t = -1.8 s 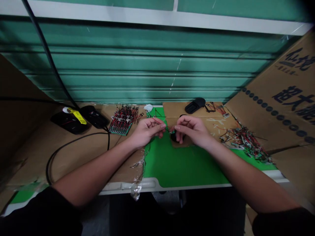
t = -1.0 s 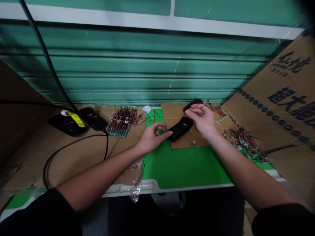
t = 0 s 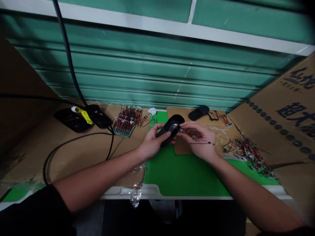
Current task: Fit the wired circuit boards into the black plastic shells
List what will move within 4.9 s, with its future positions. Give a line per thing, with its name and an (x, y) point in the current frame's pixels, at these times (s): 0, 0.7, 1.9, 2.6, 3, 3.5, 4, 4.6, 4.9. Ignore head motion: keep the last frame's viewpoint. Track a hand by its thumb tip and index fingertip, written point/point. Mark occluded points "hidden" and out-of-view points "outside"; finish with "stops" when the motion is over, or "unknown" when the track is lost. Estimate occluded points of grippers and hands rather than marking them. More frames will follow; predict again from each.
black plastic shell: (170, 129) (172, 135) (172, 136) (172, 136) (171, 135) (172, 136) (173, 138) (172, 140) (166, 137)
small circuit board with red and black wires: (181, 130) (178, 134) (178, 135) (177, 135) (176, 133) (177, 135) (177, 136) (177, 139) (171, 135)
left hand: (172, 133)/(167, 127) (175, 152)/(176, 128) (176, 155)/(176, 127) (176, 154)/(176, 128) (174, 152)/(173, 127) (175, 155)/(175, 128) (175, 157)/(175, 129) (179, 148)/(176, 132) (176, 137)/(169, 131)
right hand: (179, 133)/(181, 128) (180, 135)/(179, 135) (182, 137)/(177, 135) (183, 140)/(176, 135) (187, 137)/(179, 131) (178, 134)/(180, 128) (177, 135)/(177, 133) (176, 137)/(177, 137) (181, 135)/(179, 130)

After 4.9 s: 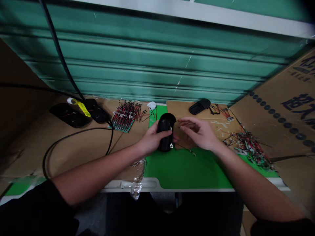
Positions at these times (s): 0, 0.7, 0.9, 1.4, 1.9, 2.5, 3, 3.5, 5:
black plastic shell: (166, 131) (165, 130) (165, 131) (174, 140) (174, 142) (174, 143) (174, 144) (174, 143) (174, 141)
small circuit board with red and black wires: (171, 130) (169, 128) (169, 130) (178, 135) (176, 133) (178, 133) (177, 133) (176, 133) (176, 137)
left hand: (176, 131)/(169, 125) (173, 130)/(166, 123) (174, 131)/(168, 122) (181, 143)/(178, 125) (179, 136)/(180, 128) (179, 137)/(179, 127) (180, 136)/(180, 128) (176, 134)/(178, 129) (176, 137)/(177, 130)
right hand: (181, 129)/(179, 124) (184, 143)/(180, 132) (184, 140)/(180, 135) (176, 134)/(180, 133) (173, 132)/(175, 130) (180, 132)/(177, 130) (180, 131)/(176, 129) (180, 131)/(177, 129) (180, 130)/(178, 117)

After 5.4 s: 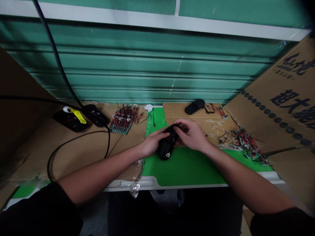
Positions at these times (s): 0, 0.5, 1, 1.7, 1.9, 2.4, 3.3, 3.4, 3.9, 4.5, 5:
black plastic shell: (168, 142) (168, 144) (168, 144) (167, 143) (128, 116) (28, 124) (52, 132) stops
black plastic shell: (195, 106) (195, 106) (195, 106) (195, 106) (195, 106) (195, 106) (194, 111) (197, 111) (176, 117) (175, 129) (177, 127)
small circuit board with red and black wires: (153, 115) (153, 115) (153, 115) (153, 115) (153, 115) (153, 115) (153, 115) (153, 115) (152, 123) (164, 125) (172, 130)
left hand: (171, 134)/(172, 130) (173, 138)/(175, 134) (175, 139)/(177, 132) (167, 156)/(165, 134) (141, 123)/(121, 108) (66, 129)/(9, 123) (103, 106)/(99, 104) (123, 106)/(121, 106) (154, 126)/(152, 125) (169, 128)/(164, 126) (175, 136)/(170, 132)
right hand: (174, 127)/(171, 127) (173, 130)/(171, 128) (173, 130)/(171, 129) (168, 134)/(170, 133) (170, 134)/(171, 128) (178, 127)/(178, 120) (188, 120)/(189, 113) (188, 118)/(189, 109) (174, 127)/(177, 124) (171, 137)/(178, 143) (173, 127)/(174, 130)

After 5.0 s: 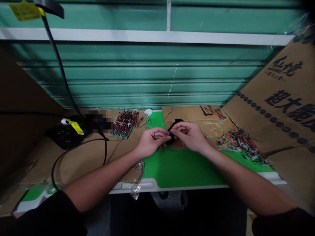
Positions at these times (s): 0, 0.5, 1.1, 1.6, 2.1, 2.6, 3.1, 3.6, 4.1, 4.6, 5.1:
black plastic shell: (175, 129) (175, 129) (175, 129) (175, 129) (175, 129) (175, 129) (175, 129) (175, 129) (175, 129) (172, 131) (167, 132)
small circuit board with red and black wires: (170, 133) (170, 133) (168, 132) (169, 132) (168, 132) (167, 132) (168, 132) (165, 132) (166, 131) (177, 121) (175, 125)
left hand: (173, 138)/(169, 135) (172, 137)/(169, 134) (167, 133)/(167, 130) (168, 133)/(168, 132) (167, 132)/(167, 132) (168, 133)/(168, 131) (169, 133)/(169, 132) (167, 128)/(166, 133) (168, 129)/(167, 134) (173, 137)/(168, 125) (169, 138)/(164, 128)
right hand: (170, 130)/(172, 132) (171, 128)/(173, 132) (172, 132)/(171, 128) (171, 131)/(170, 132) (171, 133)/(167, 129) (169, 136)/(167, 130) (167, 135)/(171, 133) (170, 133)/(167, 132) (168, 134)/(167, 131) (176, 124)/(177, 120) (176, 127)/(175, 123)

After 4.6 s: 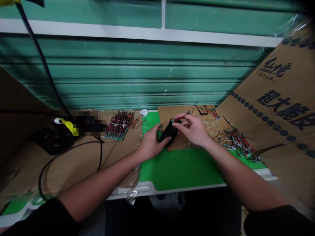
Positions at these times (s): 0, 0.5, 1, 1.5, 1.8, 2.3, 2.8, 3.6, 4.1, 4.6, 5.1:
black plastic shell: (169, 132) (164, 133) (163, 132) (162, 132) (162, 133) (163, 134) (162, 135) (162, 135) (160, 135) (155, 134) (155, 134)
small circuit board with red and black wires: (173, 122) (172, 126) (168, 129) (167, 130) (166, 130) (166, 132) (167, 132) (165, 132) (164, 134) (158, 131) (157, 130)
left hand: (170, 138)/(165, 126) (166, 139)/(160, 129) (164, 140)/(163, 128) (166, 142)/(164, 128) (167, 143)/(166, 127) (167, 144)/(167, 127) (167, 144)/(166, 128) (166, 145)/(165, 129) (164, 133)/(162, 130) (161, 128)/(158, 130) (162, 132)/(159, 131)
right hand: (172, 125)/(174, 120) (173, 128)/(172, 124) (171, 130)/(168, 126) (170, 131)/(167, 128) (170, 131)/(166, 128) (171, 131)/(167, 130) (170, 132)/(167, 130) (169, 133)/(166, 130) (166, 134)/(168, 136) (172, 134)/(178, 141) (171, 136)/(173, 132)

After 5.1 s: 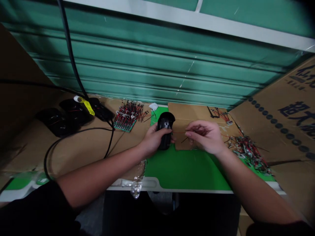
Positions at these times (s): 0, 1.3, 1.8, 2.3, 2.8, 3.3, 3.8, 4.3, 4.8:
black plastic shell: (165, 130) (174, 142) (174, 143) (174, 143) (172, 141) (171, 139) stops
small circuit board with red and black wires: (168, 126) (179, 134) (180, 133) (179, 132) (178, 134) (174, 134) stops
left hand: (174, 129)/(169, 127) (183, 137)/(180, 129) (181, 135)/(184, 128) (180, 134)/(184, 129) (177, 132)/(179, 131) (174, 129)/(176, 126) (174, 128)/(174, 128) stops
right hand: (185, 134)/(187, 130) (180, 129)/(180, 128) (180, 128)/(179, 128) (182, 128)/(182, 129) (182, 132)/(179, 130) (177, 139)/(171, 130) (179, 137)/(173, 128) stops

